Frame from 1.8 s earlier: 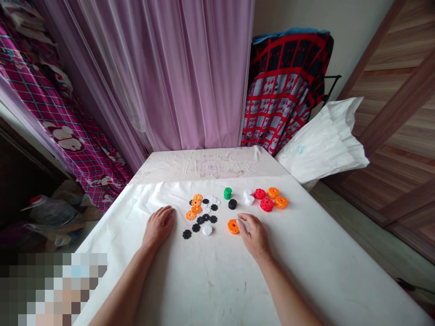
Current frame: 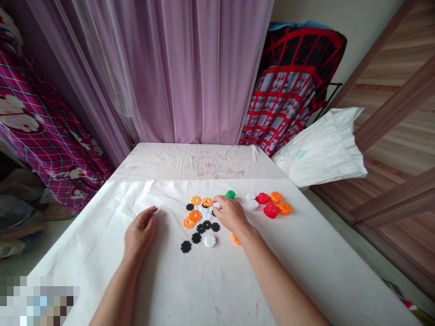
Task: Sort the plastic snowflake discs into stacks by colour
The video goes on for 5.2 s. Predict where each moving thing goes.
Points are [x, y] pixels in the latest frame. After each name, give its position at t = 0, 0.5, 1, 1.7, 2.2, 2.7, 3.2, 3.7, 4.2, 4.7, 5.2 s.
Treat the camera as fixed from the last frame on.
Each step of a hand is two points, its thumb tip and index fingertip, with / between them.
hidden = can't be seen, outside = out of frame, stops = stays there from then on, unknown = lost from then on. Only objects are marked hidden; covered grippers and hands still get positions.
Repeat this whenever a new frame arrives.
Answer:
orange snowflake disc: [207, 202] [209, 200] [242, 230] [239, 234] [241, 234] [240, 233] hidden hidden hidden hidden hidden
orange snowflake disc: [196, 200] [196, 200] [196, 200] [196, 200] [196, 200] [196, 200] [194, 200] [193, 201] [194, 201] [228, 211] [240, 232]
right hand: [216, 207]/[211, 203] [210, 206]/[208, 194] [247, 238]/[236, 220] [243, 241]/[228, 231] [244, 243]/[232, 227] [239, 239]/[232, 224] [197, 204]/[195, 203] [196, 206]/[193, 200] [195, 206]/[193, 200] [229, 216]/[221, 203] [245, 238]/[234, 224]

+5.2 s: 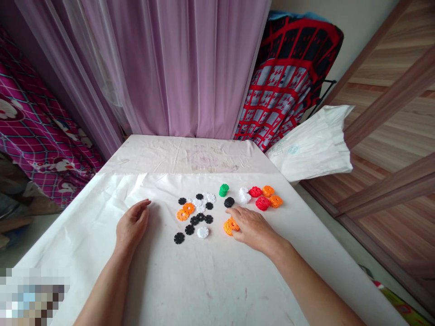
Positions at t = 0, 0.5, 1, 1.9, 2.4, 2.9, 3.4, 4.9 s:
orange snowflake disc: [188, 208] [188, 208] [188, 208] [189, 209] [212, 202] [233, 224] hidden hidden
orange snowflake disc: [182, 215] [182, 215] [182, 215] [182, 215] [182, 215] [182, 215] [182, 215] [231, 226]
right hand: [237, 229]/[227, 217] [239, 234]/[226, 224] [212, 216]/[205, 213] [191, 213]/[184, 208] [215, 210]/[204, 198] [239, 231]/[226, 216] [191, 218]/[187, 216] [237, 239]/[223, 224]

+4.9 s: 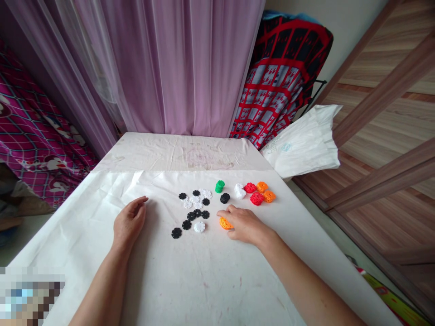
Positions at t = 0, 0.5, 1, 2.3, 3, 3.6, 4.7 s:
stack of orange snowflake discs: [226, 223] [249, 222] [277, 213] [276, 208] stops
right hand: [233, 232]/[219, 219] [252, 230]/[243, 222] [278, 219]/[270, 212] [284, 227]/[275, 217] [279, 220]/[277, 215] [269, 203]/[287, 197] [279, 221]/[278, 215]

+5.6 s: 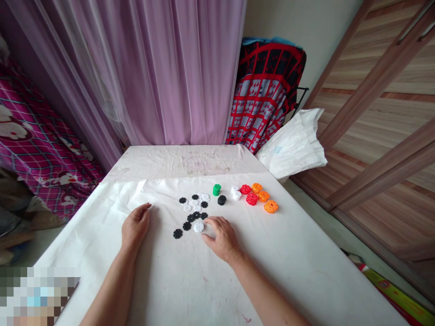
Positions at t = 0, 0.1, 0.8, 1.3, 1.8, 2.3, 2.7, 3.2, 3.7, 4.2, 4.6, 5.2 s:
stack of white snowflake discs: [198, 226] [198, 226] [214, 220] stops
black snowflake disc: [204, 205] [204, 205] [204, 205] [204, 205] [204, 205] [205, 205] [204, 205] [225, 196] [222, 199] hidden hidden hidden
black snowflake disc: [195, 197] [195, 197] [195, 197] [195, 197] [195, 197] [195, 197] [195, 197] [195, 197] [195, 197] [195, 197] [189, 200] [184, 208]
black snowflake disc: [182, 200] [182, 200] [182, 200] [182, 200] [182, 200] [182, 200] [182, 200] [182, 200] [182, 200] [182, 200] [182, 200] [174, 213]
left hand: [145, 210]/[151, 206] [147, 212]/[152, 208] [154, 222]/[159, 215] [155, 222]/[160, 216] stops
right hand: [207, 231]/[204, 223] [202, 232]/[199, 223] [215, 224]/[213, 218] [220, 225]/[219, 220] [222, 223]/[221, 223] [206, 207]/[206, 206] [204, 207]/[205, 207] [229, 197]/[229, 197] [227, 197]/[228, 199] [216, 204]/[212, 203] [194, 208]/[188, 206] [182, 217]/[173, 217]

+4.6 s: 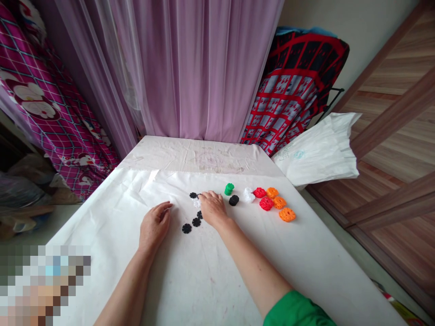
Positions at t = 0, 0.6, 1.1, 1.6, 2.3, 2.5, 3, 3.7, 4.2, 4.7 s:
black snowflake disc: [200, 196] [195, 203] [190, 209] [194, 212] stops
black snowflake disc: [193, 195] [184, 206] [185, 206] [186, 210] stops
white snowflake disc: hidden hidden hidden [191, 200] [224, 189] [242, 204] [228, 220] stops
left hand: [167, 211]/[172, 206] [167, 211]/[172, 206] [184, 217]/[187, 204] [175, 212]/[180, 208] [172, 210]/[177, 206] [172, 211]/[176, 206] [174, 210]/[176, 207] [174, 211]/[177, 208] [197, 209]/[194, 204] [193, 203]/[193, 205]
right hand: [204, 204]/[198, 201] [192, 211]/[183, 210] [201, 207]/[191, 211] [191, 205]/[190, 202] [223, 194]/[221, 189] [239, 206]/[239, 202] [230, 224]/[228, 220] [227, 225]/[225, 218] [234, 214]/[230, 212] [234, 214]/[228, 213]

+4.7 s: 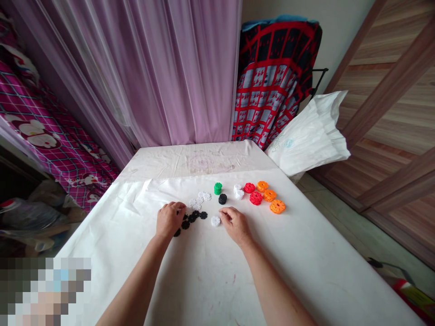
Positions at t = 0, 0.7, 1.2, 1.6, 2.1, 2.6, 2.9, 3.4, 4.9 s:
white snowflake disc: hidden [189, 210] [194, 207] [220, 215] [217, 219] [217, 220] [218, 220] [217, 220] hidden
left hand: [183, 208]/[185, 209] [164, 222]/[166, 214] [164, 222]/[167, 215] [164, 222]/[167, 215] [165, 222]/[167, 215] stops
right hand: [223, 213]/[218, 213] [188, 215]/[188, 211] [197, 210]/[196, 206] [222, 218]/[218, 214] [220, 222]/[215, 216] [216, 226]/[213, 220] [216, 225]/[213, 219] [216, 226]/[214, 218] [203, 209]/[193, 206]

